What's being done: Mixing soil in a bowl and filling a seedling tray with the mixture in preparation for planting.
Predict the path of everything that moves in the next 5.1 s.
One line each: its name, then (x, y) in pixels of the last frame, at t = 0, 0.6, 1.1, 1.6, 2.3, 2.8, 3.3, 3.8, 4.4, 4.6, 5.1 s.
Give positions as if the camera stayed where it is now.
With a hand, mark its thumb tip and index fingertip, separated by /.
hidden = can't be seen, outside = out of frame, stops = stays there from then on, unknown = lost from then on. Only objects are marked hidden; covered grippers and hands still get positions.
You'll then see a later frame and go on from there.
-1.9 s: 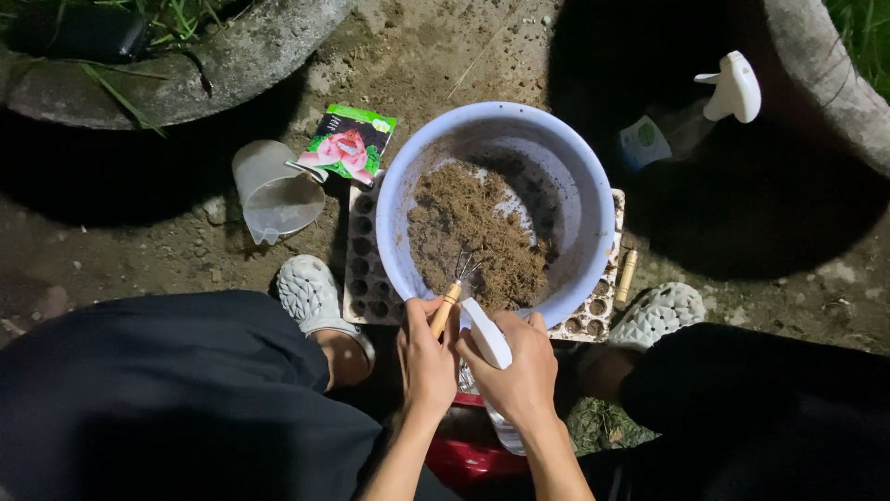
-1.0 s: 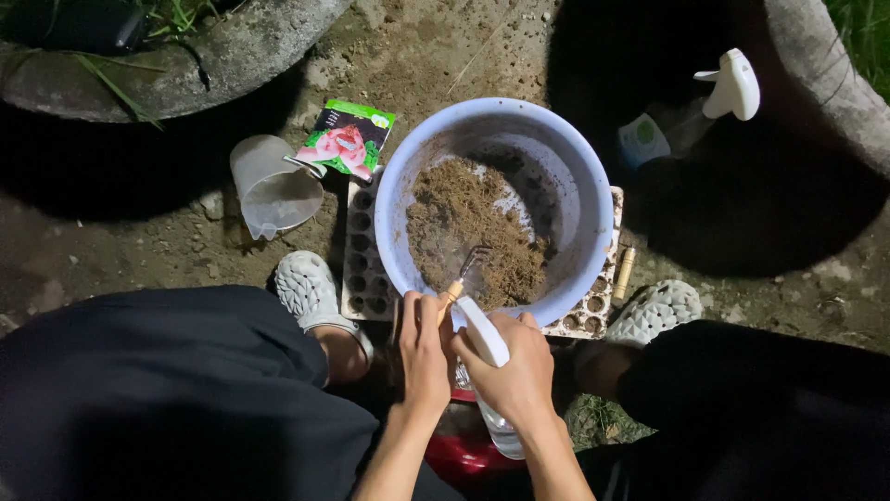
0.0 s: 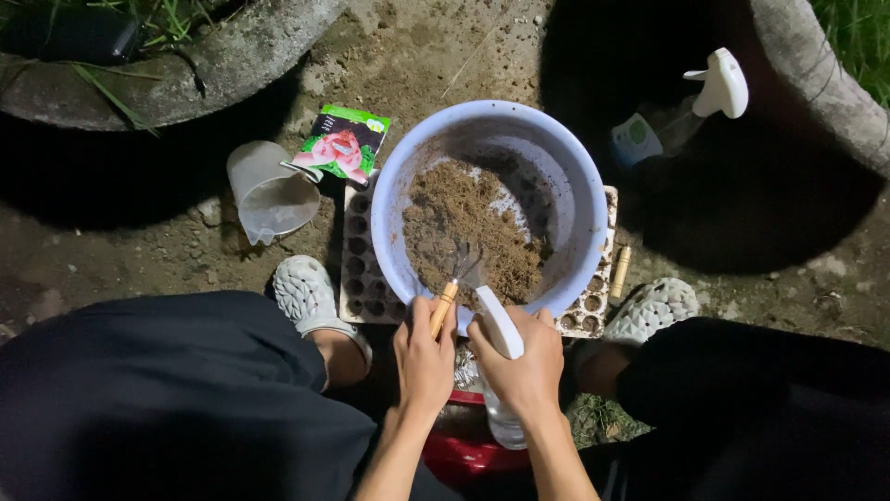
mini rake with wooden handle: (449, 292) (410, 289) (406, 293) (412, 305) (427, 304) (425, 302) (420, 298) (427, 296) stops
small clear spray bottle with white trigger: (503, 376) (498, 374) (485, 381) (478, 382) (479, 392) (476, 394) (489, 399) (489, 399) (491, 400) (489, 398) (495, 393)
left hand: (451, 309)/(440, 320) (411, 301)/(408, 308) (405, 308)/(403, 315) (411, 318)/(410, 327) (411, 312)/(440, 316) (429, 327)/(440, 324) (434, 311)/(437, 322) (441, 308)/(446, 312) (443, 307)/(444, 317) (444, 307)/(446, 316) (440, 304)/(451, 310)
right hand: (475, 325)/(492, 348) (463, 330)/(474, 327) (450, 336)/(467, 334) (444, 338)/(466, 342) (441, 353)/(461, 365) (433, 367)/(440, 351) (448, 361)/(459, 360) (448, 361)/(466, 370) (447, 362)/(464, 359) (446, 364)/(454, 355) (460, 347)/(479, 362)

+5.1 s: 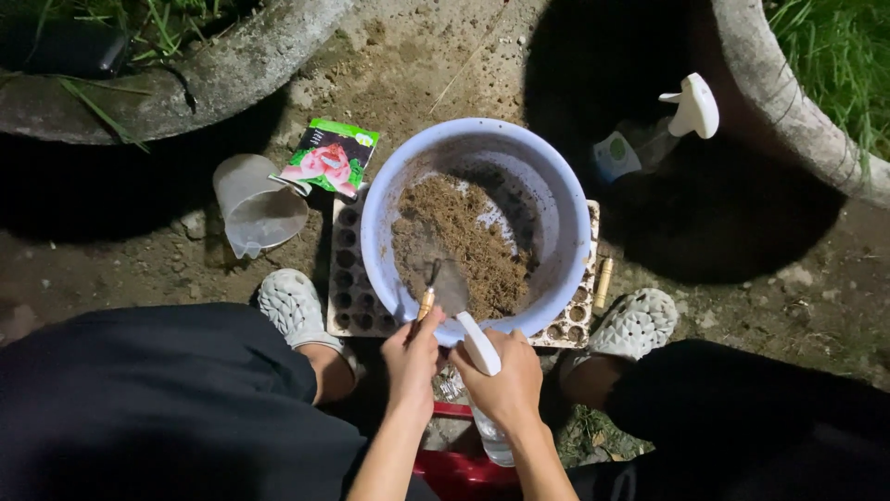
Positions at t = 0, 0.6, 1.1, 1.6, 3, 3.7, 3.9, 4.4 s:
mini rake with wooden handle: (427, 299) (426, 296) (418, 293) (420, 293) (457, 263) (464, 288) (471, 307) (486, 178)
small clear spray bottle with white trigger: (489, 397) (593, 372) (537, 406) (732, 283) (692, 248) stops
left hand: (436, 310)/(446, 316) (439, 305)/(438, 321) (432, 303)/(433, 316) (436, 304)/(433, 320) (449, 344)/(444, 314) (426, 339)/(402, 328) (415, 330)/(407, 329) (415, 328)/(410, 332)
right hand: (456, 352)/(474, 367) (575, 349)/(592, 333) (499, 376)/(510, 353) (747, 240)/(761, 235) (464, 292)/(459, 296) (474, 300)/(503, 329) (505, 333)/(510, 346) (483, 186)/(498, 185)

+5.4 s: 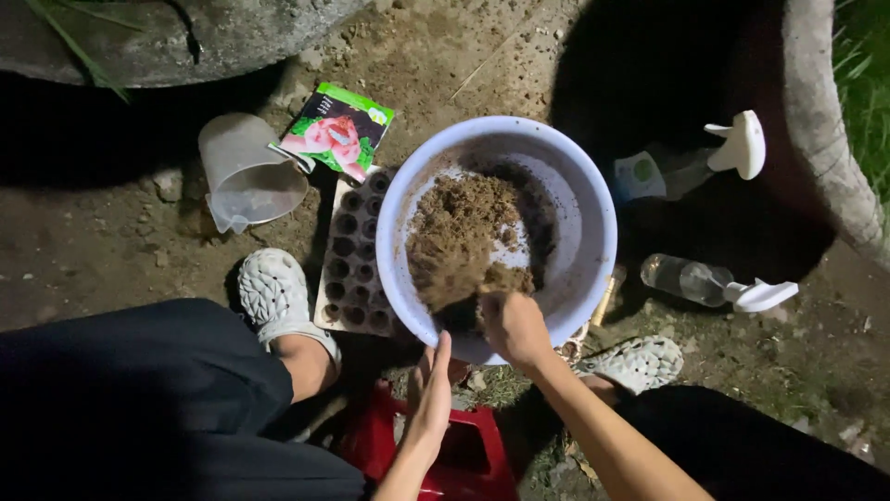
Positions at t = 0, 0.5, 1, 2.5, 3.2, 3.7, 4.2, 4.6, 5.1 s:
lavender plastic bowl of soil: (496, 241) (497, 235) (503, 234) (500, 228) (499, 229) (501, 225) (495, 227) (501, 226) (458, 265)
mini rake with wooden handle: (487, 289) (457, 252) (451, 201) (517, 170) (513, 314) (517, 192) (454, 226) (553, 198) (538, 246)
left hand: (442, 334)/(437, 335) (431, 329)/(447, 327) (434, 321)/(454, 334) (457, 332)/(434, 320) (444, 323)/(424, 323) (448, 324)/(441, 314) (455, 331)/(425, 324) (446, 337)/(444, 326) (359, 305)/(336, 319)
right hand: (490, 303)/(498, 328) (475, 285)/(471, 260) (463, 224)/(455, 213) (521, 174)/(518, 187) (540, 327)/(552, 348) (531, 221)/(520, 215) (452, 232)/(453, 254) (557, 213)/(574, 215) (551, 252)/(558, 263)

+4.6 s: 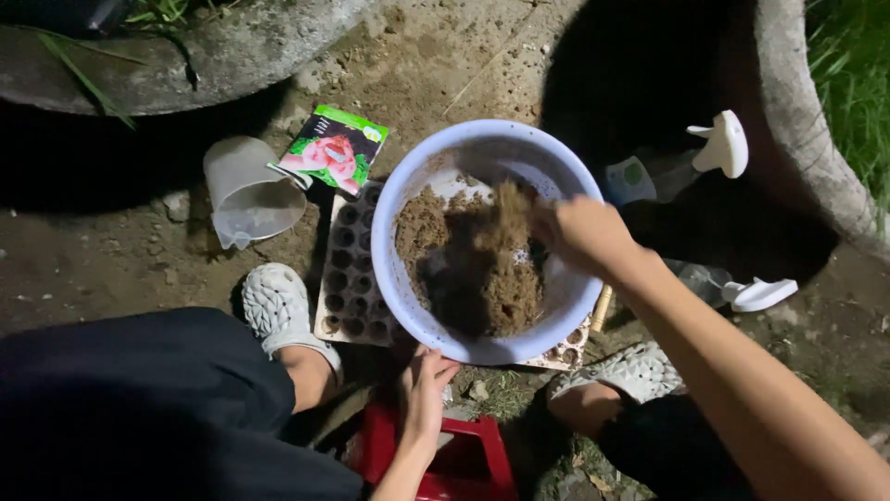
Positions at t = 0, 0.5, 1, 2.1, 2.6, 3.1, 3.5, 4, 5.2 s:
lavender plastic bowl of soil: (489, 242) (451, 279) (521, 293) (483, 283) stops
mini rake with wooden handle: (531, 213) (522, 260) (615, 265) (484, 329) (497, 232) (513, 295) (492, 310) (523, 339) (464, 341)
left hand: (433, 351)/(434, 341) (345, 321)/(327, 337) (319, 291)/(318, 289) (373, 308)/(388, 306) (375, 320)/(387, 319) (377, 304)/(374, 310) (378, 304)/(375, 306) (380, 301)/(379, 306) (377, 315)/(378, 313)
right hand: (536, 227)/(553, 228) (535, 265)/(543, 275) (594, 266)/(599, 264) (495, 343)/(508, 368) (508, 256)/(509, 262) (524, 313)/(530, 316) (502, 341)/(503, 334) (528, 372)/(534, 377) (467, 374)/(472, 382)

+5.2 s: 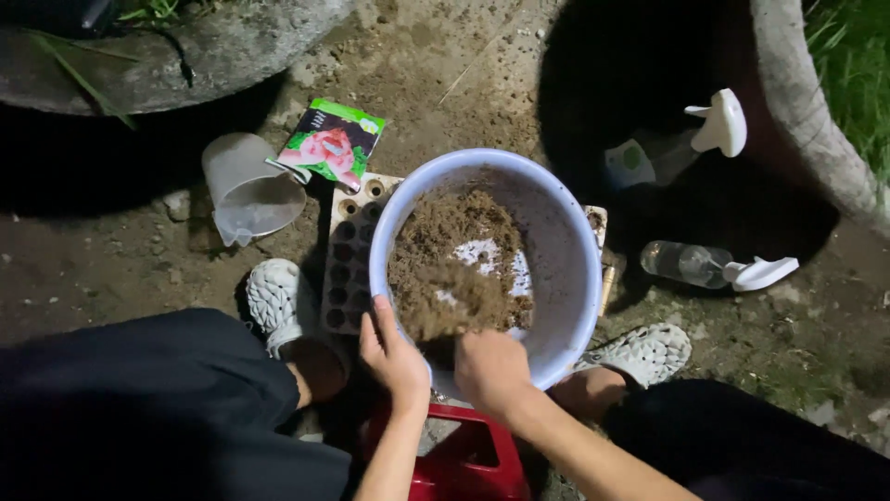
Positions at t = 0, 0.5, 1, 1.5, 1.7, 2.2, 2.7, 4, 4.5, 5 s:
mini rake with wooden handle: (466, 328) (516, 221) (462, 321) (512, 228) (529, 308) (489, 313) (531, 238) (486, 322) (508, 296) (481, 296)
right hand: (470, 361)/(475, 368) (519, 231)/(533, 249) (465, 332)/(471, 345) (528, 242)/(533, 245) (543, 334)/(543, 354) (498, 310)/(499, 337) (541, 256)/(547, 263) (493, 345)/(502, 358) (513, 289)/(537, 323) (475, 325)/(486, 327)

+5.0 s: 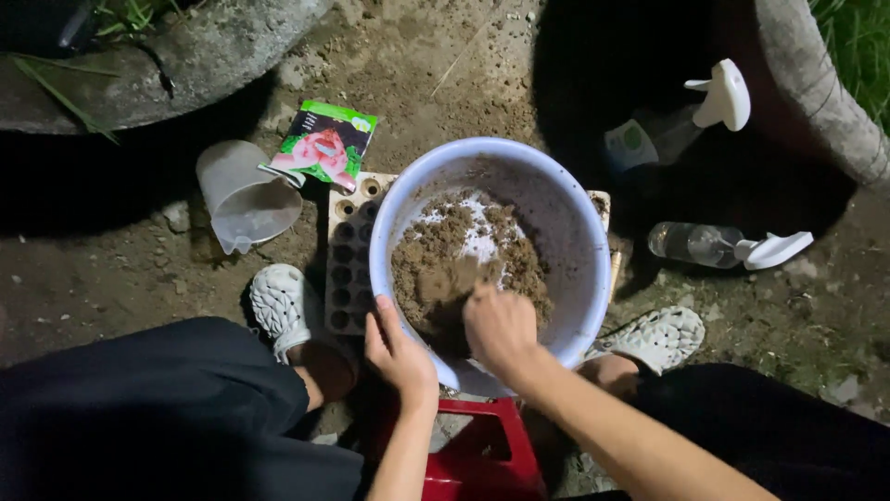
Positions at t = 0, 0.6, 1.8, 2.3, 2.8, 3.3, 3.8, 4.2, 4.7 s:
lavender plastic bowl of soil: (489, 266) (488, 265) (488, 266) (487, 273) (487, 279) (499, 326) (412, 349) (267, 320) (262, 300)
mini rake with wooden handle: (481, 285) (528, 253) (556, 260) (454, 311) (574, 235) (586, 285) (521, 287) (509, 293) (550, 313)
left hand: (382, 297)/(383, 299) (380, 302)/(383, 301) (373, 310)/(375, 306) (373, 311)/(371, 310) (369, 292)/(362, 301) (363, 302)/(368, 319) (255, 335)/(274, 335) (106, 250)/(132, 264) (112, 220)/(120, 257)
right hand: (476, 315)/(487, 317) (539, 272)/(544, 284) (542, 279)/(552, 283) (470, 340)/(473, 326) (575, 241)/(592, 245) (596, 291)/(607, 313) (537, 295)/(519, 309) (518, 308)/(505, 316) (563, 316)/(551, 337)

